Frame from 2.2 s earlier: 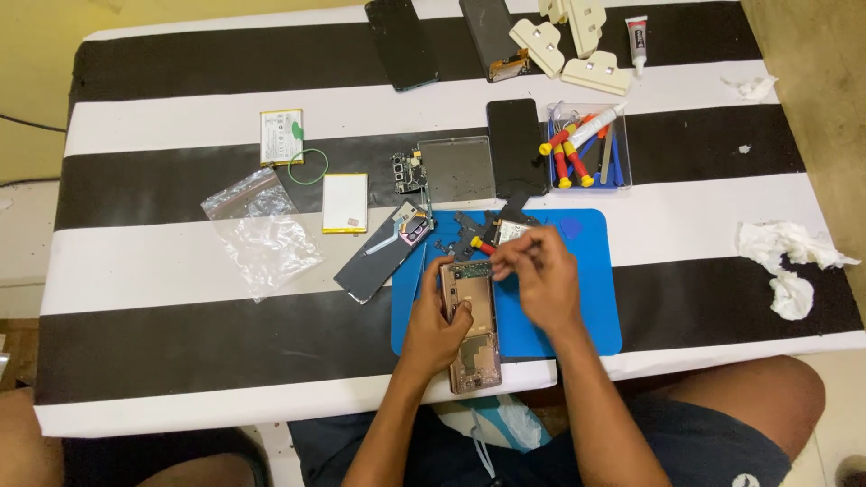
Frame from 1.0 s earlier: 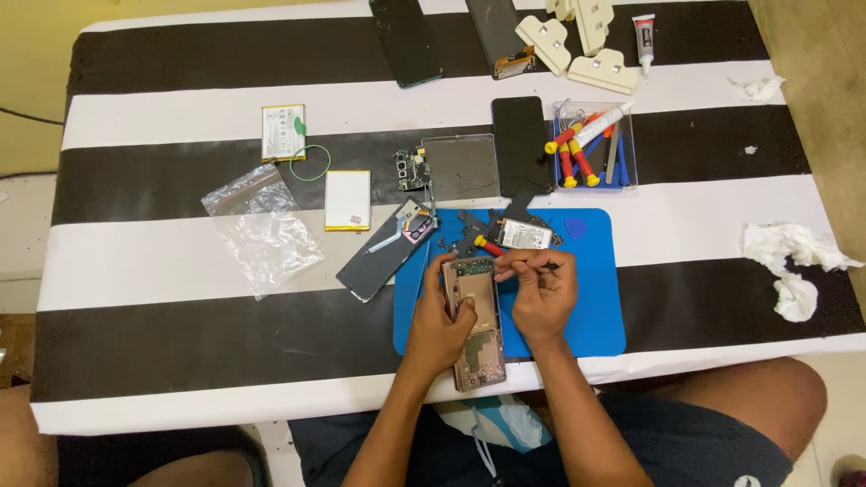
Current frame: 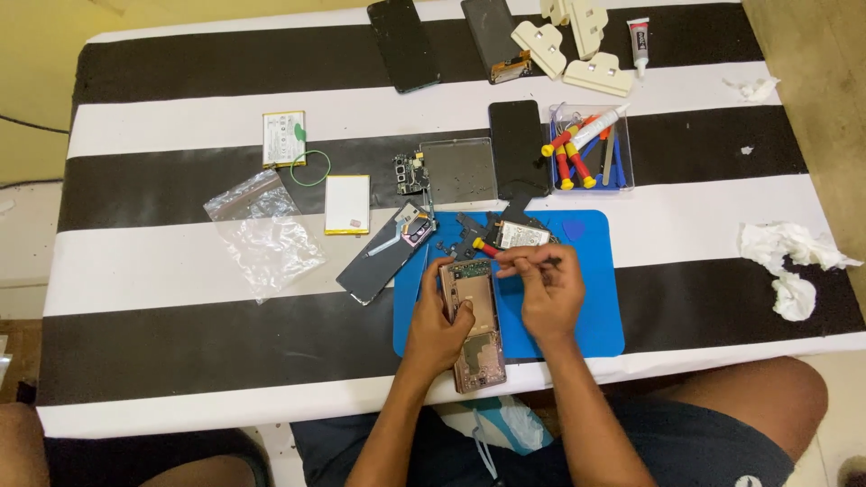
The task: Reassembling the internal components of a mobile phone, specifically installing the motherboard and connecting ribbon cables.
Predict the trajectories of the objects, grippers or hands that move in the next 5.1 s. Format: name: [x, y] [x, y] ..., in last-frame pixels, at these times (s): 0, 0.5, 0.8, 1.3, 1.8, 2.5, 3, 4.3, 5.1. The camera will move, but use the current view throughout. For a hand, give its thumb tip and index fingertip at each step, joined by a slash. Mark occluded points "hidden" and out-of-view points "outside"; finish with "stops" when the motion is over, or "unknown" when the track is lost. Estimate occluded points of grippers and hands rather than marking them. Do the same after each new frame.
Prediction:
small black screwdriver: [528, 264] [508, 281] [508, 282] [506, 274] [503, 286] [503, 275] [493, 284] [485, 277] [488, 279]
right hand: [519, 253]/[531, 259] [510, 273]/[509, 280] [512, 275]/[506, 281] [509, 259]/[496, 275] [510, 275]/[498, 293] [511, 268]/[504, 281] [497, 281]/[497, 284] [487, 269]/[489, 278] [488, 269]/[487, 281]

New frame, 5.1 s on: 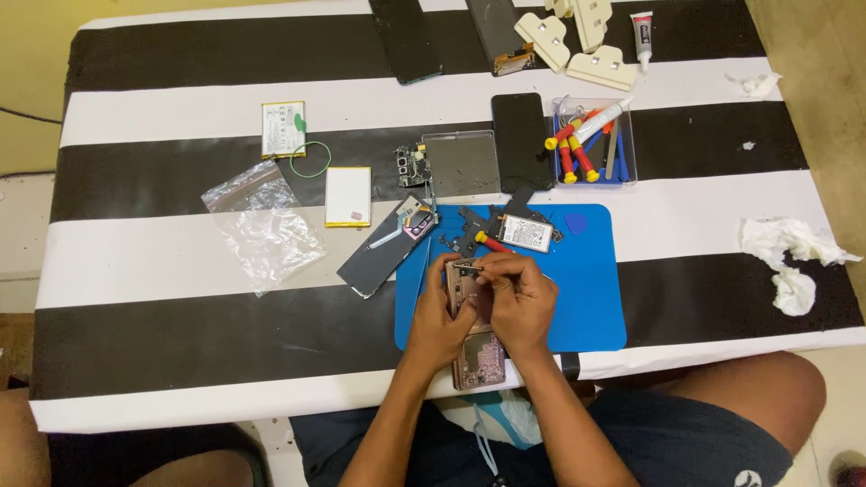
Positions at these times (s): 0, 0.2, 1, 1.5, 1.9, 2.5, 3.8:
small black screwdriver: [491, 272] [492, 278] [543, 266] [537, 274] [513, 277] [492, 283] [492, 276]
right hand: [491, 262]/[490, 274] [490, 265]/[485, 282] [542, 261]/[564, 247] [537, 269]/[558, 269] [512, 273]/[532, 276] [490, 279]/[506, 285] [485, 269]/[496, 280]

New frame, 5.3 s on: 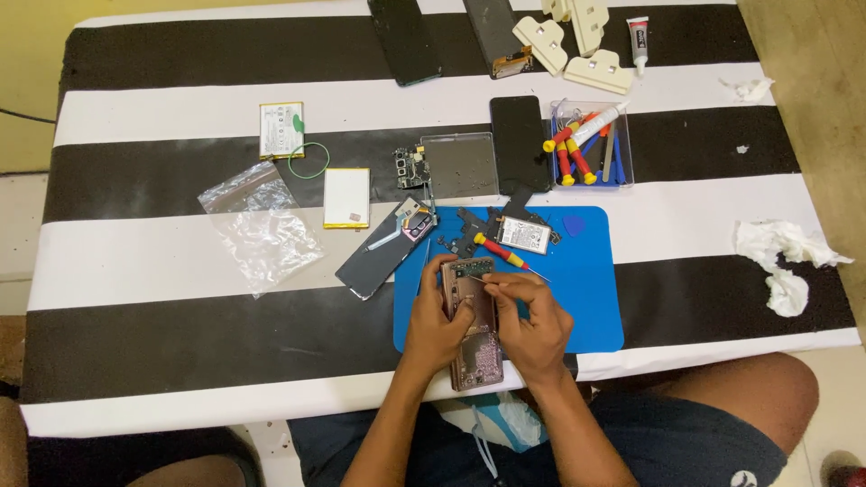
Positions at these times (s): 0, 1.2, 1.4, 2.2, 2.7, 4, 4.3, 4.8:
small black screwdriver: [498, 288] [496, 292] [495, 292] [465, 291] [516, 281] [516, 281] [514, 285] [521, 267]
left hand: [464, 304]/[457, 258] [464, 301]/[454, 254] [464, 301]/[454, 255] [458, 288]/[450, 257] [464, 299]/[453, 254] [462, 280]/[455, 259] stops
right hand: [492, 280]/[499, 288] [488, 287]/[483, 286] [490, 285]/[481, 283] [456, 293]/[462, 298] [507, 285]/[503, 270] [516, 274]/[508, 282] [513, 275]/[505, 284] [522, 257]/[515, 270]

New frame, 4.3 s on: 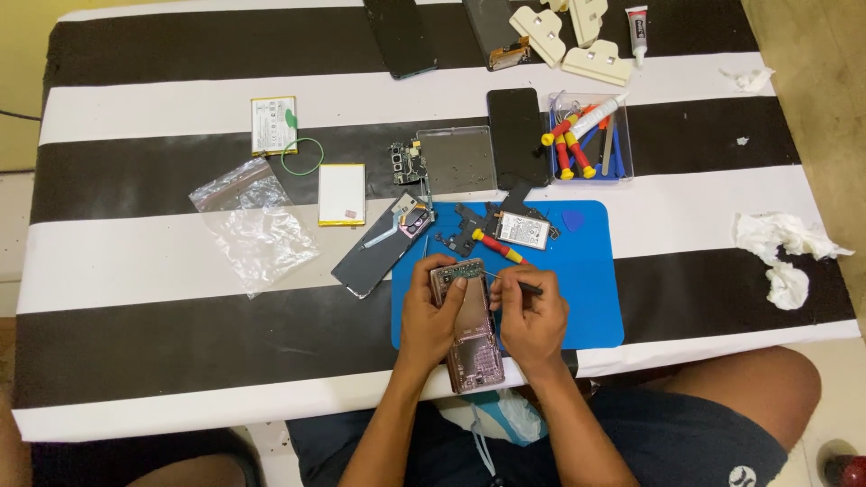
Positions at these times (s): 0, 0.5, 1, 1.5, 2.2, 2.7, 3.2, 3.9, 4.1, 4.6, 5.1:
small black screwdriver: [514, 283] [521, 264] [519, 281] [516, 274] [537, 275] [509, 303] [501, 303] [504, 288] [515, 288] [516, 282] [516, 275]
right hand: [513, 272]/[505, 282] [521, 253]/[515, 267] [520, 271]/[512, 281] [506, 261]/[505, 273] [535, 266]/[532, 278] [502, 294]/[502, 300] [489, 291]/[490, 297] [496, 278]/[497, 284] [512, 276]/[508, 283] [512, 273]/[508, 279] [512, 266]/[510, 273]

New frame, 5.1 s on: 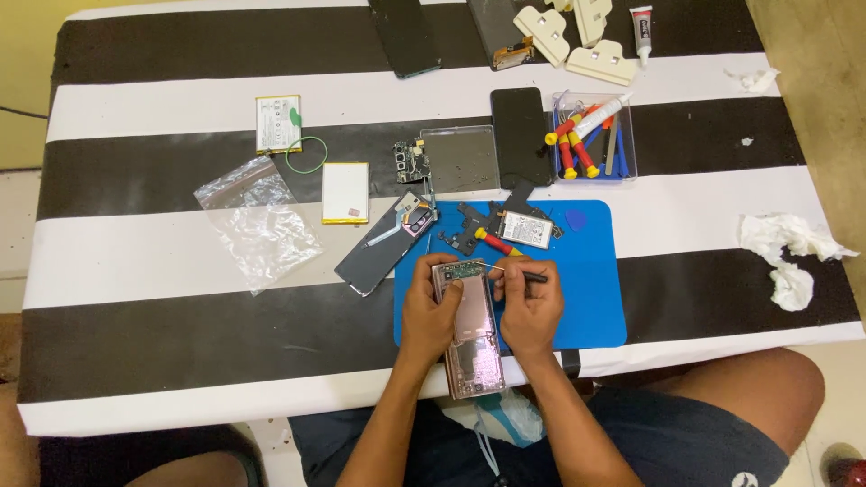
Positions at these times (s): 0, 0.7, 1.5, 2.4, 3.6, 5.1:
opened bronze phone chassis: [470, 329] [468, 328] [466, 330] [450, 323] [471, 321] [473, 322]
small black screwdriver: [518, 273] [547, 262] [538, 285] hidden [521, 278] [521, 278]
metal tweezers: [428, 253] [428, 253] [428, 253] [500, 245] [484, 296] [552, 271]
left hand: [455, 285]/[454, 263] [454, 288]/[454, 264] [456, 291]/[453, 263] [427, 294]/[410, 266] [449, 282]/[446, 253] [464, 280]/[457, 259]
right hand: [514, 265]/[512, 271] [540, 256]/[537, 259] [529, 279]/[528, 273] [493, 249]/[489, 242] [484, 301]/[482, 301] [548, 269]/[548, 266]

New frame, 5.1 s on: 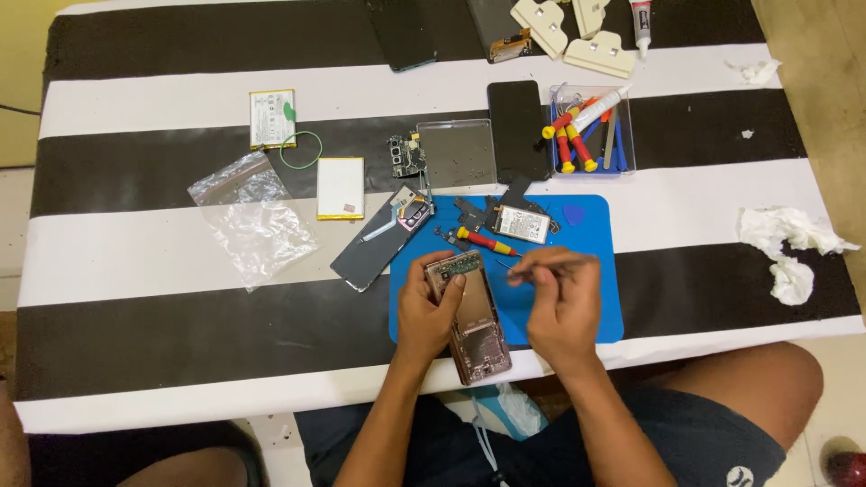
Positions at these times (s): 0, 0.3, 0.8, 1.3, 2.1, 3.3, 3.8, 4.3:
metal tweezers: [548, 266] [522, 224] [489, 216] [487, 218] [474, 223] [516, 223] [513, 287] [513, 298]
left hand: [460, 276]/[453, 254] [471, 286]/[464, 262] [473, 292]/[467, 270] [470, 287]/[468, 267] [460, 286]/[466, 270] [453, 281]/[462, 262] [447, 265]/[460, 254] [442, 264]/[459, 254]
right hand: [544, 264]/[544, 261] [516, 224]/[514, 220] [485, 221]/[479, 215] [482, 221]/[475, 215] [473, 221]/[464, 217] [512, 222]/[505, 215] [506, 283]/[520, 285] [503, 290]/[514, 294]

